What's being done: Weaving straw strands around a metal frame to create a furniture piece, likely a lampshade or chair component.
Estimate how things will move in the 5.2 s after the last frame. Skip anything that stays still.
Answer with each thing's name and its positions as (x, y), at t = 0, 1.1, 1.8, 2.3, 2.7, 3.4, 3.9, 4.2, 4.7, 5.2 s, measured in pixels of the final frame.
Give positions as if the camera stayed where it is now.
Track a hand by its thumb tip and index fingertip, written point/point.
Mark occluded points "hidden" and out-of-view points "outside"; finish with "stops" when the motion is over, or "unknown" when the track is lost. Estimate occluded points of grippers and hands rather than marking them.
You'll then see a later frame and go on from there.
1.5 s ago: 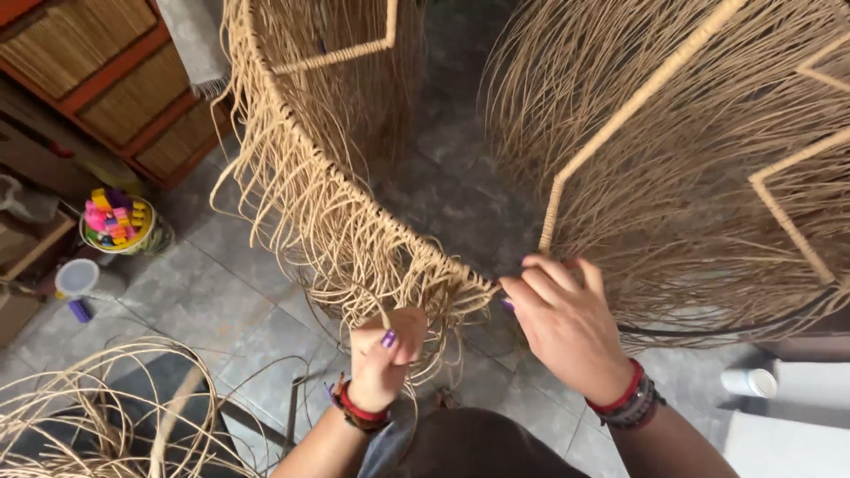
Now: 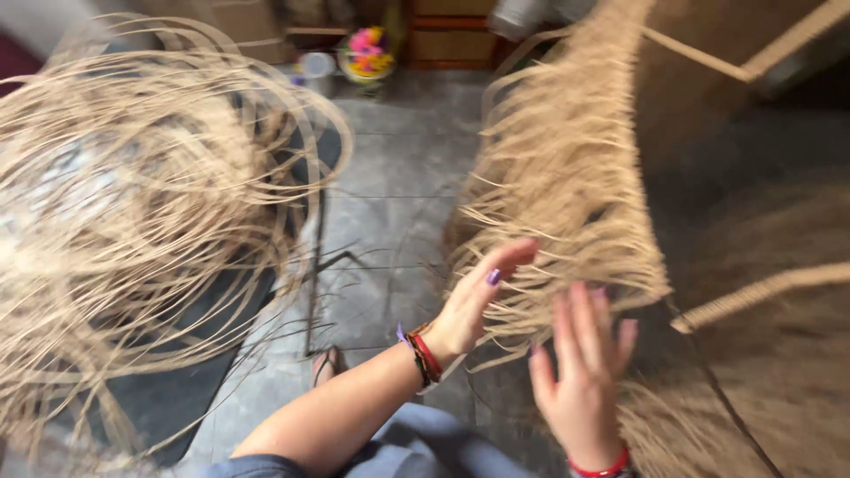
long straw strand: hidden (281, 160) (280, 224) (331, 125) (286, 200) (256, 181) (274, 241) (297, 186) (295, 229) (304, 203)
left hand: (494, 274)/(527, 245) (229, 240)/(263, 216) (211, 185)/(243, 193) (275, 248)/(285, 249) (236, 166)/(251, 159) (306, 237)/(315, 258) (112, 166)/(118, 169) (324, 251)/(330, 265) (233, 188)/(249, 189) (321, 265)/(344, 256)
right hand: (531, 345)/(557, 297) (323, 216)/(312, 233) (377, 266)/(368, 275) (359, 181)/(330, 161) (327, 247)/(327, 288) (273, 193)/(261, 179) (384, 250)/(367, 260) (336, 223)/(319, 225) (357, 256)/(342, 269) (342, 216)/(336, 236)

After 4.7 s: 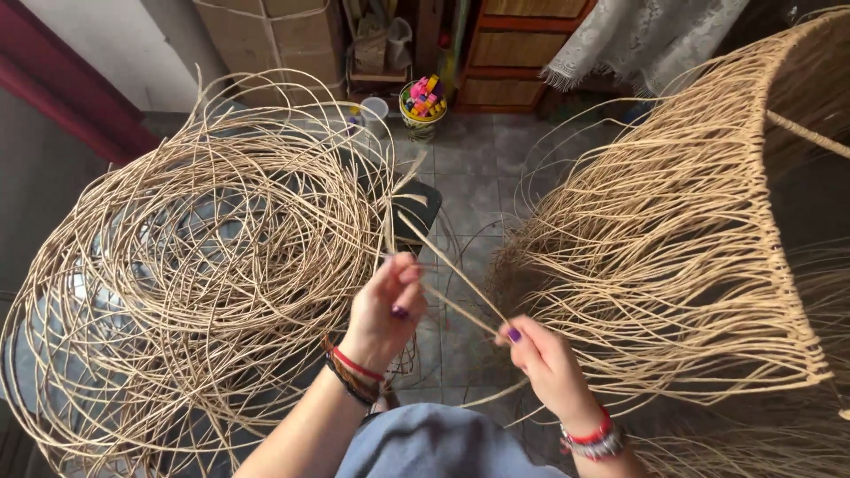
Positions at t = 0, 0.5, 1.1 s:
long straw strand: (458, 305) (465, 279) (528, 253)
left hand: (403, 264)/(417, 266) (481, 340)/(501, 332) (480, 274)/(492, 304)
right hand: (516, 333)/(501, 345) (504, 295)/(501, 314) (550, 311)/(532, 319)

